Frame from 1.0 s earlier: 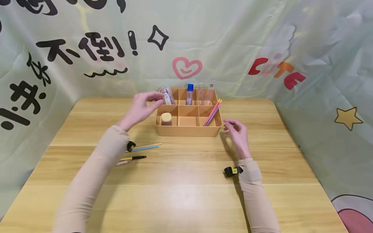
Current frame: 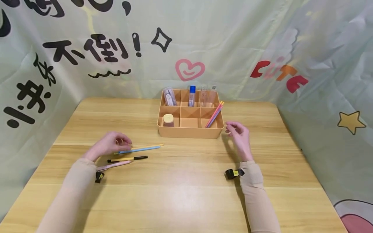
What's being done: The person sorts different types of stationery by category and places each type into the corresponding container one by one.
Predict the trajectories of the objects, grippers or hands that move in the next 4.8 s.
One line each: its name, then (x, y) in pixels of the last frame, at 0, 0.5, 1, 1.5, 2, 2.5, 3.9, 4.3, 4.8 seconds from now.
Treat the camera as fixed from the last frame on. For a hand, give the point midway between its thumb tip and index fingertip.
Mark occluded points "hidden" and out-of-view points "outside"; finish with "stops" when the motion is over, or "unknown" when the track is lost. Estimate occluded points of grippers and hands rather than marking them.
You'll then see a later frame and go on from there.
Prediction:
yellow pencil with blue cap: (141, 147) (141, 148) (141, 147) (140, 147) (141, 146) (138, 141) (122, 117) (127, 107) (142, 105)
left hand: (133, 148) (131, 152) (132, 149) (131, 149) (131, 147) (130, 140) (111, 118) (115, 109) (129, 102)

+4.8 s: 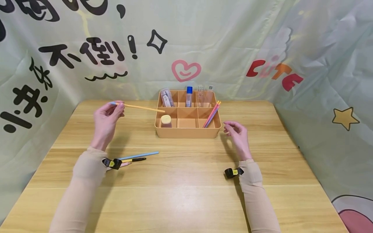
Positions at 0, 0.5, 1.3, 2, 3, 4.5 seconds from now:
yellow pencil with blue cap: (138, 107) (159, 107) (198, 106) (208, 113) (213, 114) (213, 114)
left hand: (126, 103) (152, 97) (200, 94) (215, 103) (188, 125) (119, 119)
right hand: (229, 124) (229, 124) (227, 122) (223, 123) (222, 122) (166, 149)

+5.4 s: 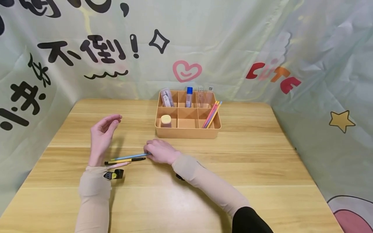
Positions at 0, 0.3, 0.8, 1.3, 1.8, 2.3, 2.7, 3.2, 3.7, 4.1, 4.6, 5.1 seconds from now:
blue pencil with yellow cap: (133, 156) (138, 155) (157, 154) (176, 157) (187, 142) (202, 131) (218, 121) (227, 110) (226, 104) (227, 99) (220, 109) (220, 113)
right hand: (150, 157) (152, 154) (173, 154) (191, 156) (195, 155) (196, 140) (210, 120) (222, 111) (225, 101) (228, 95) (227, 100) (227, 106)

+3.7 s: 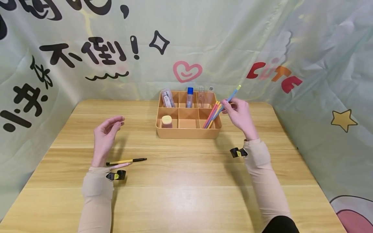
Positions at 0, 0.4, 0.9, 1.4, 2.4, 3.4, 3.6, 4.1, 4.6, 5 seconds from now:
blue pencil with yellow cap: (226, 104) (227, 99) (221, 109) (221, 113) (216, 116) stops
left hand: (123, 120) (122, 120) (122, 120) (122, 120) (123, 120) (125, 139) (125, 150) (117, 162) (118, 163) (120, 163)
right hand: (225, 101) (229, 95) (227, 100) (227, 106) (223, 110) (232, 121) (233, 122) (233, 123) stops

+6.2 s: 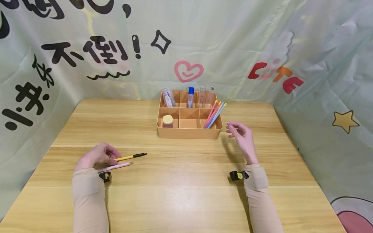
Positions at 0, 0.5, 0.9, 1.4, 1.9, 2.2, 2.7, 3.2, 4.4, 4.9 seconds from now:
yellow and black pen: (127, 157) (128, 153) (127, 146) (126, 132) (126, 119) (130, 114) (141, 111) (160, 108) (183, 121) (184, 125)
left hand: (119, 163) (121, 159) (121, 154) (121, 143) (124, 130) (128, 125) (134, 116) (156, 109) (184, 121) (184, 126)

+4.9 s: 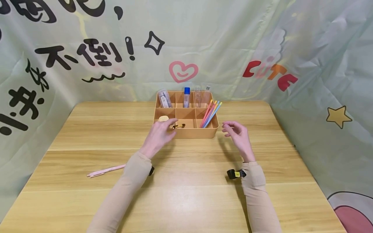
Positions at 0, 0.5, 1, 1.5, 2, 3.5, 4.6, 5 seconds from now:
pink pen: (108, 170) (108, 170) (108, 170) (108, 170) (105, 172) (132, 130) (158, 109) (166, 104)
left hand: (179, 126) (154, 132) (131, 150) (119, 166) (104, 175) (134, 130) (155, 108) (161, 106)

